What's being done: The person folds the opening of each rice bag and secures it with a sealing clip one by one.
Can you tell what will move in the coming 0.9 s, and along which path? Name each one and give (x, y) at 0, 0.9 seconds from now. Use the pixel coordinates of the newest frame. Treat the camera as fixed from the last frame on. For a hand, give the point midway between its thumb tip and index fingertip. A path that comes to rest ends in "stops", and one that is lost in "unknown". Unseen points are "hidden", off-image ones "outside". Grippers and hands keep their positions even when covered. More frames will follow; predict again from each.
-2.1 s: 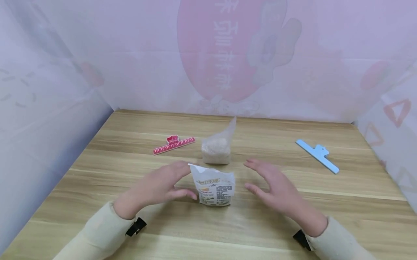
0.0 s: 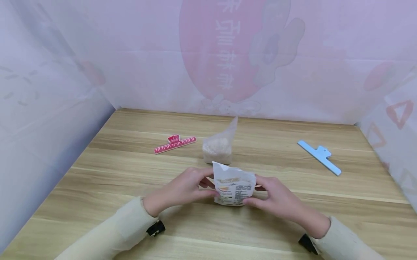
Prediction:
white printed rice bag: (234, 186) (251, 185)
left hand: (217, 187) (232, 186)
right hand: (235, 192) (251, 191)

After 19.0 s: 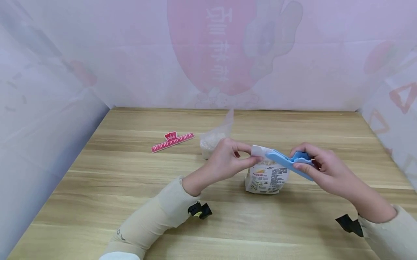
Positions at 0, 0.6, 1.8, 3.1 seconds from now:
blue sealing clip: (291, 163) (284, 160) (273, 155) (274, 158)
left hand: (255, 159) (257, 162) (257, 162) (245, 178)
right hand: (285, 162) (280, 161) (269, 156) (272, 179)

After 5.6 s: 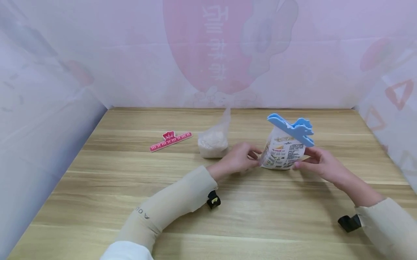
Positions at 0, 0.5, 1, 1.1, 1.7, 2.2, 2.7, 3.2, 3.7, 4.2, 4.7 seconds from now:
clear plastic rice bag: (214, 142) (214, 142) (214, 142) (214, 142) (214, 142) (214, 142) (214, 142) (214, 143) (218, 148) (222, 157) (228, 166)
left hand: (256, 159) (231, 174) (197, 166) (192, 162) (185, 144) (194, 145) (198, 146) (200, 150) (203, 157) (207, 164) (213, 173)
right hand: (289, 155) (298, 164) (272, 169) (265, 167) (235, 148) (222, 142) (214, 143) (215, 144) (218, 150) (221, 158) (226, 169)

